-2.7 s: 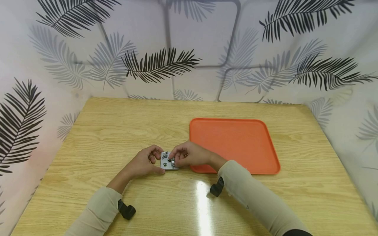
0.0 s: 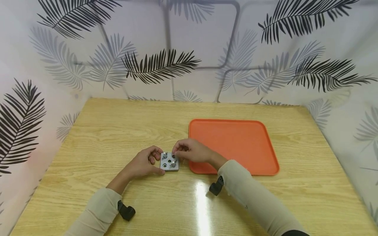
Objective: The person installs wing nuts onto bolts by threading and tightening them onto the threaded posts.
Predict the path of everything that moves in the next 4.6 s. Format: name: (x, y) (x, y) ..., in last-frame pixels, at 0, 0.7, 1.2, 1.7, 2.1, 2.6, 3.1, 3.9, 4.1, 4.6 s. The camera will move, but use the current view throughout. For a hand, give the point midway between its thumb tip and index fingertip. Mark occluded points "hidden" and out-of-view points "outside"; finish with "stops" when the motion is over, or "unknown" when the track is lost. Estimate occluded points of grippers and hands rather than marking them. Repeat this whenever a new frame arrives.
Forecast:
right hand: (176, 152) (176, 160) (176, 157) (176, 161) (176, 155) (176, 161) (179, 156) (177, 157) (177, 154) (176, 160)

